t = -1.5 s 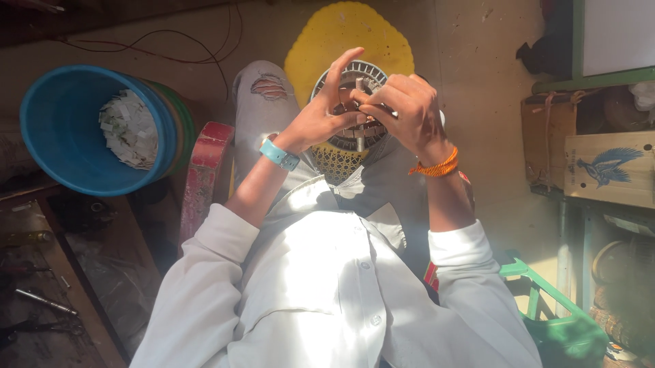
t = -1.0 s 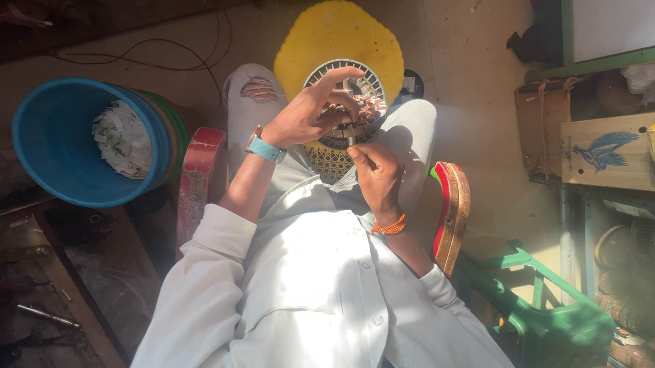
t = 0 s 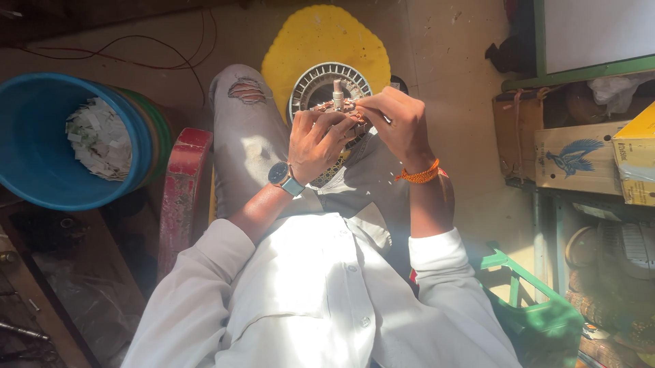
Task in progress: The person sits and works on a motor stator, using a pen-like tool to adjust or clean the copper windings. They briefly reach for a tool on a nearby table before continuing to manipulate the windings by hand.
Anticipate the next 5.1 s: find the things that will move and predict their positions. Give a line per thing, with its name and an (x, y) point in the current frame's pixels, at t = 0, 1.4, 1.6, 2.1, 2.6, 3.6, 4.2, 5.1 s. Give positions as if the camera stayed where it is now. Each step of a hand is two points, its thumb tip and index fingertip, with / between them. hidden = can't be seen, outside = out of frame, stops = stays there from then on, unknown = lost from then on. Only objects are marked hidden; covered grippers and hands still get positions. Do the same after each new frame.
thin pen-like tool: (377, 114) (393, 153) (388, 134) (366, 103) (360, 160) (386, 109) (364, 109) (404, 140)
left hand: (347, 137)/(351, 118) (345, 138)/(347, 117) (345, 136)/(346, 117) (343, 117)/(323, 55) (337, 125)/(358, 71) (351, 135)/(352, 116) (342, 118)/(340, 57) (354, 135)/(355, 115)
right hand: (359, 107)/(363, 102) (374, 142)/(377, 139) (370, 123)/(374, 118) (345, 104)/(353, 98) (344, 147)/(347, 144) (368, 103)/(370, 98) (348, 107)/(355, 106) (386, 131)/(391, 131)

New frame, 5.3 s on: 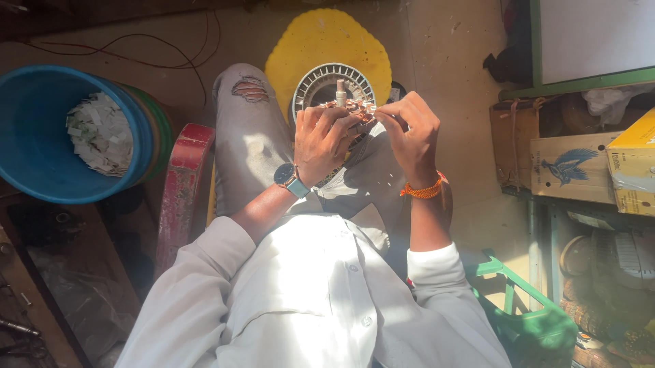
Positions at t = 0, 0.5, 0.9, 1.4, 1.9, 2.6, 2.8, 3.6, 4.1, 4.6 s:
thin pen-like tool: (395, 119) (363, 106) (361, 154) (362, 171) (393, 126) (369, 102) (371, 151) (403, 131) (365, 101) (362, 159)
left hand: (353, 135)/(356, 116) (351, 117)/(338, 52) (331, 123)/(357, 75) (352, 149)/(362, 96) (343, 137)/(349, 117) (347, 118)/(336, 54) (341, 128)/(354, 66) (350, 134)/(348, 119) (344, 113)/(324, 55) (341, 129)/(366, 78)
right hand: (376, 112)/(382, 111) (346, 104)/(357, 100) (344, 145)/(349, 145) (347, 159)/(343, 159) (378, 120)/(382, 115) (347, 98)/(357, 97) (353, 140)/(358, 136) (387, 124)/(390, 120) (353, 100)/(357, 98) (347, 150)/(352, 146)

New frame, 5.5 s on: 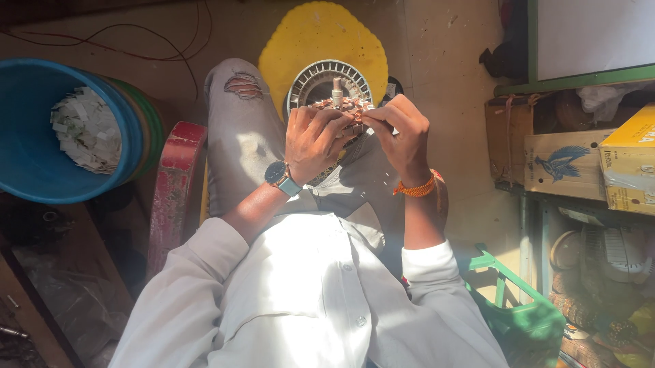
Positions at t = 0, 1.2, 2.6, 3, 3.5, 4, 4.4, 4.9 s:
thin pen-like tool: (382, 123) (353, 166) (361, 92) (365, 155) (392, 150) (373, 115) (358, 114) (351, 165)
left hand: (349, 135)/(348, 118) (334, 122)/(356, 98) (347, 108)/(316, 53) (335, 127)/(352, 67) (349, 138)/(351, 116) (345, 138)/(348, 115) (338, 122)/(340, 58) (326, 125)/(355, 75)
right hand: (364, 118)/(369, 112) (339, 154)/(335, 156) (354, 89)/(353, 86) (347, 147)/(353, 148) (374, 140)/(379, 142) (357, 108)/(359, 104) (339, 109)/(348, 107) (337, 150)/(339, 149)

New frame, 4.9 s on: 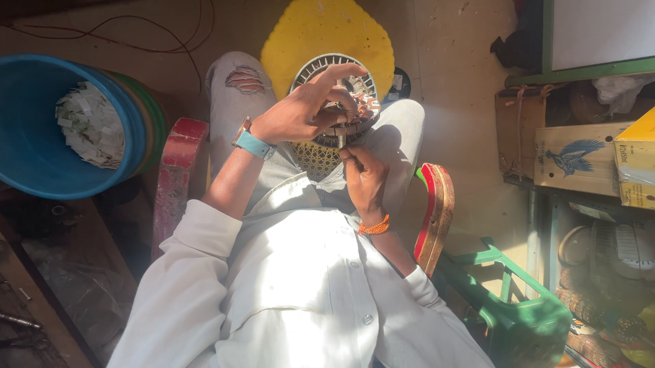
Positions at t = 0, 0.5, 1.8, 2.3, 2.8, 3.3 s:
thin pen-like tool: (355, 162) (400, 151) (391, 115) (367, 100) (357, 159) (404, 139)
left hand: (329, 121)/(359, 69) (350, 133)/(358, 97) (340, 133)/(349, 112) (347, 113)/(336, 43) (335, 118)/(362, 77) (350, 131)/(353, 111)
right hand: (341, 146)/(343, 145) (385, 136)/(386, 132) (375, 106)/(376, 99) (351, 101)/(356, 98) (344, 147)/(342, 143) (389, 129)/(390, 126)

